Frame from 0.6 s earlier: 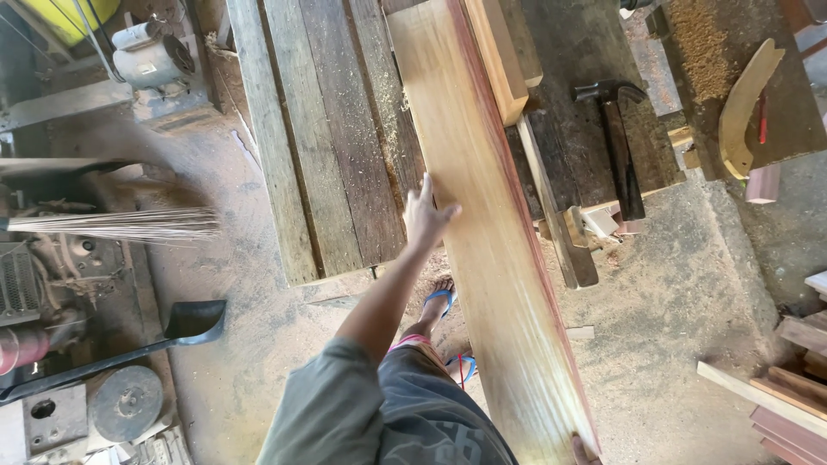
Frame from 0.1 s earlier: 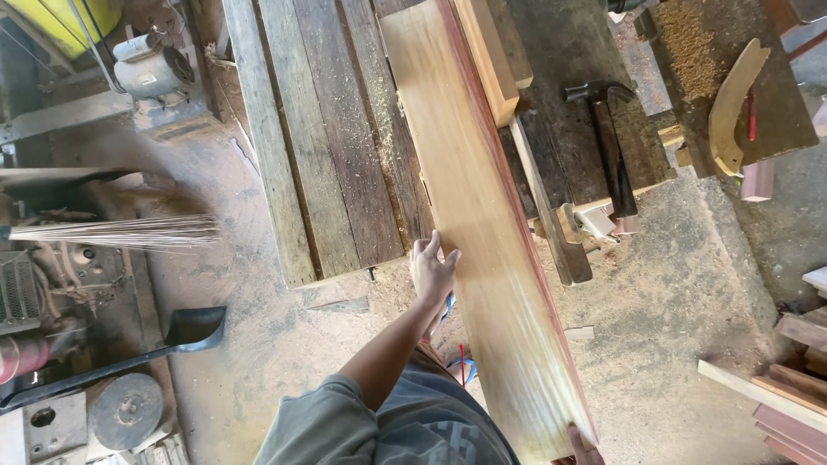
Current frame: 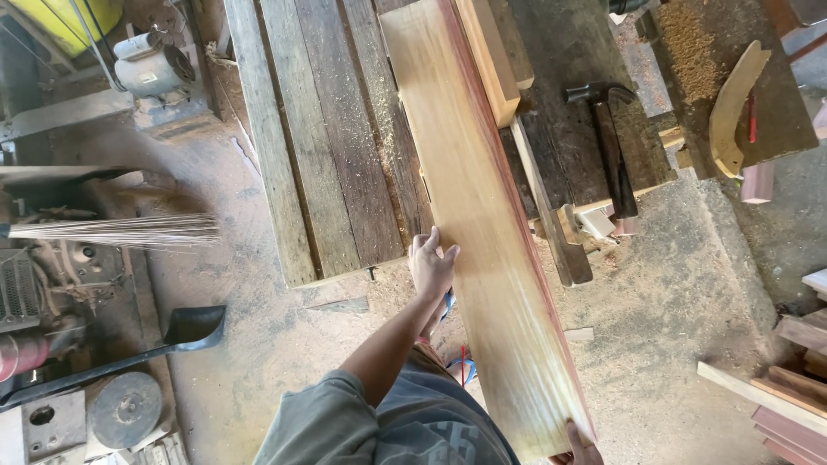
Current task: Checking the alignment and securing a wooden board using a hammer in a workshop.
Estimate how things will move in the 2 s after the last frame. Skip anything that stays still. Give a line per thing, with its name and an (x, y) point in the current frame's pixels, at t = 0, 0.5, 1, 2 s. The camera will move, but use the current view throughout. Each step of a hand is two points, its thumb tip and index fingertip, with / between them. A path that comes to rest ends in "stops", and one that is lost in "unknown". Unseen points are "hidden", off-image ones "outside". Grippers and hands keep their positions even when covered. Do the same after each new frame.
long light wooden board with a reddish edge: (485, 230) (478, 204) (471, 182) (461, 151)
left hand: (456, 249)/(434, 228) (452, 223)/(429, 204) (445, 198)/(423, 180) (433, 162)/(415, 148)
right hand: (571, 424)/(567, 421) (567, 399)/(555, 398) (556, 370)/(547, 371) (542, 331)/(534, 331)

